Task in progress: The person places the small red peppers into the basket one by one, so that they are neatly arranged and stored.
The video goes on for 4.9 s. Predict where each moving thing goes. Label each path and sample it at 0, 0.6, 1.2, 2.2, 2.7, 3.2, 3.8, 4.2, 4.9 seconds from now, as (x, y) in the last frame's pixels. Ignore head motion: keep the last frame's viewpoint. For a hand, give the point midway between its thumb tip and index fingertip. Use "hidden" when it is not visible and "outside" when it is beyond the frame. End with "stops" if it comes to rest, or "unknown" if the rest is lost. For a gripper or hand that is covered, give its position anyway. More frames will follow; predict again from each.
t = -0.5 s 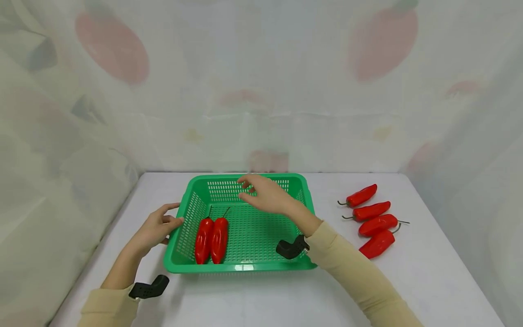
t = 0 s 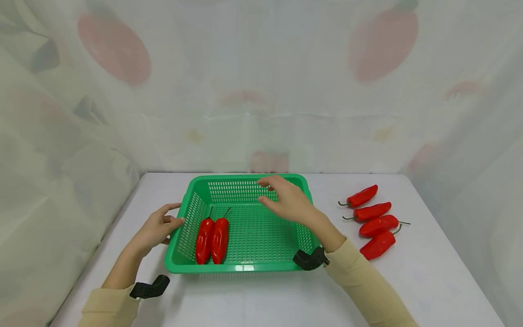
right hand: (252, 192) (291, 187) (331, 197) (378, 223) (392, 237) (386, 241) (383, 243) (385, 243) (381, 241)

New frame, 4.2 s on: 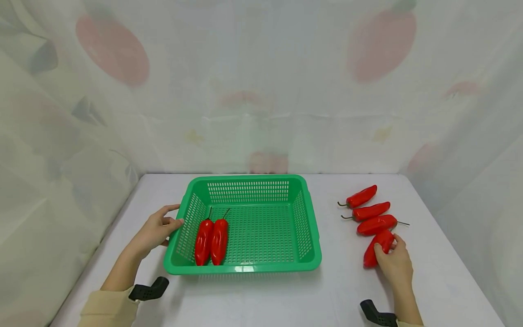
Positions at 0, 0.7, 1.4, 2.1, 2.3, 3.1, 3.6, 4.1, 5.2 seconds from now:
small red pepper: (378, 248) (378, 248) (378, 249) (376, 239) (372, 234) (353, 208) (338, 201) (325, 197) (291, 203)
right hand: (384, 243) (381, 241) (381, 242) (378, 232) (373, 225) (352, 197) (333, 188) (319, 185) (278, 193)

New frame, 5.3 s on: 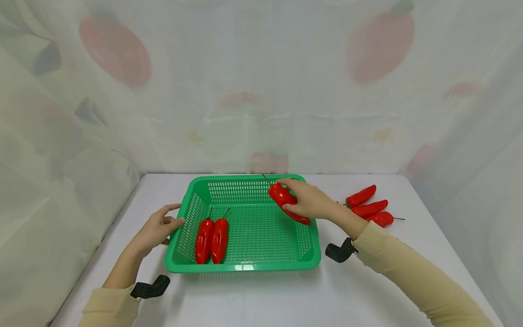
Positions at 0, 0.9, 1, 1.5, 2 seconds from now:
small red pepper: (288, 203) (267, 209) (264, 210) (256, 211) (246, 217)
right hand: (274, 194) (252, 201) (251, 202) (243, 202) (236, 207)

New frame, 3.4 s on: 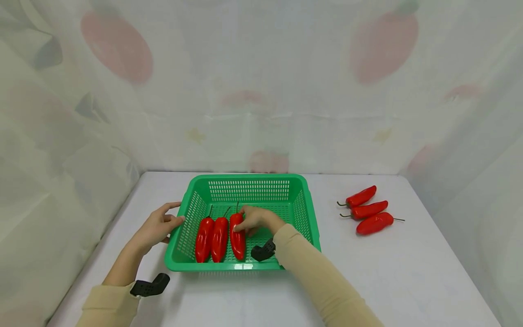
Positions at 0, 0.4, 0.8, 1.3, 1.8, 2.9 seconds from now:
right hand: (229, 224) (228, 228) (228, 229) (228, 229) (231, 220) (238, 199)

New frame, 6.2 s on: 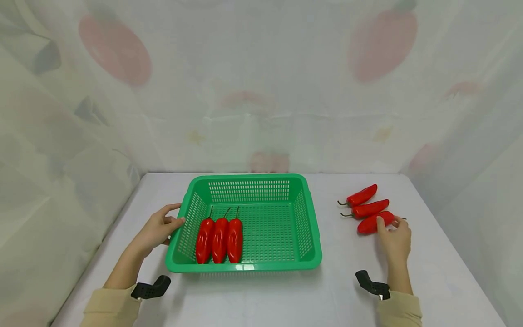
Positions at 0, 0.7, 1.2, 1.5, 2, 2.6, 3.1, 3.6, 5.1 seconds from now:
small red pepper: (376, 223) (376, 222) (376, 223) (378, 224) (381, 226) (382, 226) (382, 226) (382, 226) (376, 210)
right hand: (386, 219) (382, 223) (381, 225) (383, 226) (386, 228) (386, 222) (384, 222) (386, 222) (378, 204)

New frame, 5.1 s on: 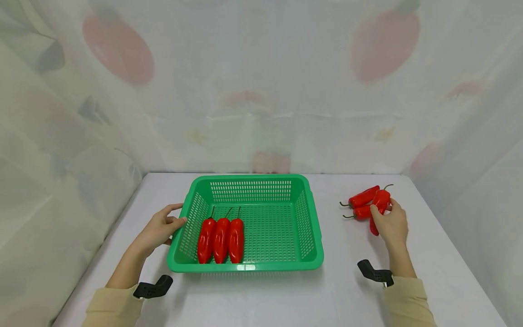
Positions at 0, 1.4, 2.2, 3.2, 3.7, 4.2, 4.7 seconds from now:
small red pepper: (378, 212) (331, 188) (308, 191) (283, 200) (273, 208) (264, 216) (259, 224)
right hand: (380, 205) (329, 178) (303, 179) (277, 189) (265, 197) (255, 205) (249, 214)

